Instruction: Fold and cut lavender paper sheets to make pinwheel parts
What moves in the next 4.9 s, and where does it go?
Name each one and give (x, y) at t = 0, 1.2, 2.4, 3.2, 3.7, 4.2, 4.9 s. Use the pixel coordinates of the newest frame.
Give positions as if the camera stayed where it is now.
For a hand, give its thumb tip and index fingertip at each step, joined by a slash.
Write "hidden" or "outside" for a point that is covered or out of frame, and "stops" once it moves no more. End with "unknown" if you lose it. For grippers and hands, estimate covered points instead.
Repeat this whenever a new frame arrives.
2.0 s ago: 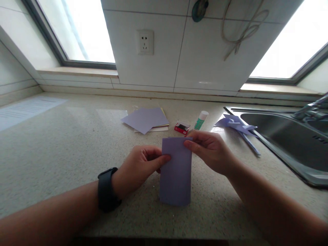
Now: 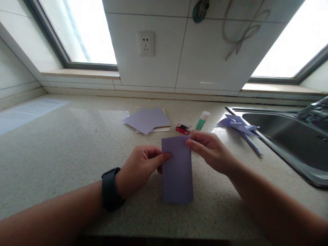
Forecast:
folded lavender paper sheet: (177, 169) (167, 147) (176, 169) (176, 167) (172, 168) (174, 166) (174, 167)
left hand: (172, 155)/(169, 165) (160, 139)/(162, 147) (168, 171)/(175, 161) (171, 174)/(175, 158) (169, 175)/(176, 161) (158, 169)/(158, 157) (165, 177)/(171, 156)
right hand: (185, 141)/(189, 152) (174, 149)/(180, 158) (182, 162)/(176, 156) (182, 166)/(179, 158) unknown

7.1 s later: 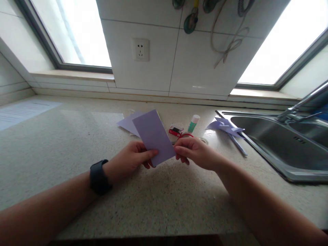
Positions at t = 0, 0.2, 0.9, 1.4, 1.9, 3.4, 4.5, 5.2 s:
folded lavender paper sheet: (154, 137) (152, 134) (146, 130) (142, 127) (141, 128) (141, 128) (143, 130) (142, 134)
red-handled scissors: (183, 137) (183, 137) (186, 147) hidden (185, 147) (185, 150) (183, 151) (178, 155)
left hand: (160, 152)/(160, 157) (157, 148)/(158, 153) (152, 141)/(152, 145) (148, 137)/(148, 141) (146, 137)/(148, 141) (147, 137)/(148, 141) (150, 143)/(150, 144) (155, 152)/(159, 147)
right hand: (173, 148)/(176, 155) (189, 138)/(186, 138) (187, 152)/(191, 152) (203, 159)/(189, 165) (202, 158)/(194, 168) (202, 156)/(190, 165) (202, 155)/(189, 166) (198, 163)/(188, 172)

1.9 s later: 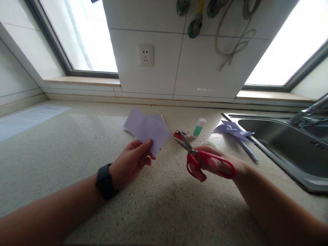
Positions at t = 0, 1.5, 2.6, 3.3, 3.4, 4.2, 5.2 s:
folded lavender paper sheet: (147, 132) (147, 132) (149, 134) (148, 139) (148, 139) (149, 139) (148, 143)
red-handled scissors: (200, 157) (200, 159) (198, 160) (193, 164) (193, 164) (194, 164) (191, 165)
left hand: (152, 141)/(153, 145) (153, 142)/(153, 145) (156, 148)/(156, 148) (162, 157)/(165, 151) (162, 156)/(164, 153) (162, 157)/(164, 154) (163, 160)/(165, 157)
right hand: (212, 165)/(202, 175) (211, 163)/(198, 172) (211, 161)/(197, 172) (207, 170)/(196, 179) (208, 169)/(196, 179) (206, 165)/(198, 179) (206, 170)/(197, 180)

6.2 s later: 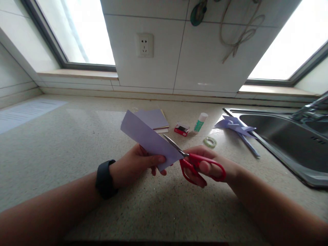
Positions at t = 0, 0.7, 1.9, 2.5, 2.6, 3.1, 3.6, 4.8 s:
folded lavender paper sheet: (151, 140) (153, 142) (152, 144) (153, 146) (153, 146) (154, 147) (156, 148) (160, 155)
left hand: (167, 160)/(169, 157) (168, 163)/(171, 160) (163, 157)/(163, 154) (163, 156)/(163, 155) (163, 157)/(163, 155) (165, 158)/(165, 157) (166, 160)/(168, 155) (169, 171)/(172, 162)
right hand: (204, 169)/(193, 176) (201, 167)/(184, 173) (200, 173)/(188, 175) (198, 171)/(187, 174) (197, 170)/(185, 176) (197, 172)/(184, 178) (194, 171)/(187, 177) (200, 176)/(188, 180)

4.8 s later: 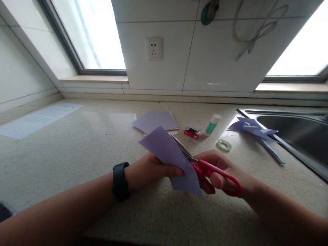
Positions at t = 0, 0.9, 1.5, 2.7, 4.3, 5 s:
folded lavender paper sheet: (172, 159) (174, 162) (177, 168) (177, 160) (192, 153) (191, 153)
red-handled scissors: (201, 166) (200, 165) (200, 163) (202, 153) (215, 164) (215, 164)
left hand: (182, 176)/(185, 166) (184, 181)/(186, 170) (185, 188)/(190, 177) (183, 173)/(187, 164) (77, 165)/(76, 166) unknown
right hand: (220, 184)/(203, 187) (221, 183)/(202, 183) (221, 182)/(203, 181) (203, 154)/(211, 159) (197, 145)/(193, 145) (196, 147)/(195, 148)

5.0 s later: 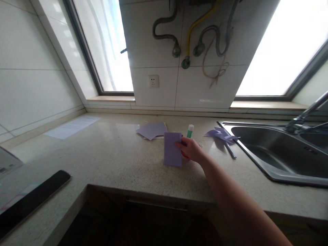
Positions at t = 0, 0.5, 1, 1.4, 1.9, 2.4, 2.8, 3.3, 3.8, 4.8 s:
folded lavender paper sheet: (173, 149) (170, 155) (169, 158) (169, 157) (169, 152) (168, 152) (168, 154) (167, 161) stops
thin teal stick: (89, 167) (137, 153) (153, 151) (152, 151) (151, 150) (151, 151) (151, 152) (155, 147) (159, 149) (160, 150)
right hand: (176, 145)/(176, 146) (171, 149)/(171, 150) (171, 149)/(173, 151) (171, 147)/(172, 145) (171, 143)/(173, 140) (170, 144)/(173, 141) (169, 146)/(172, 142) (164, 152)/(165, 152) (164, 153)/(164, 153) (170, 152)/(170, 152)

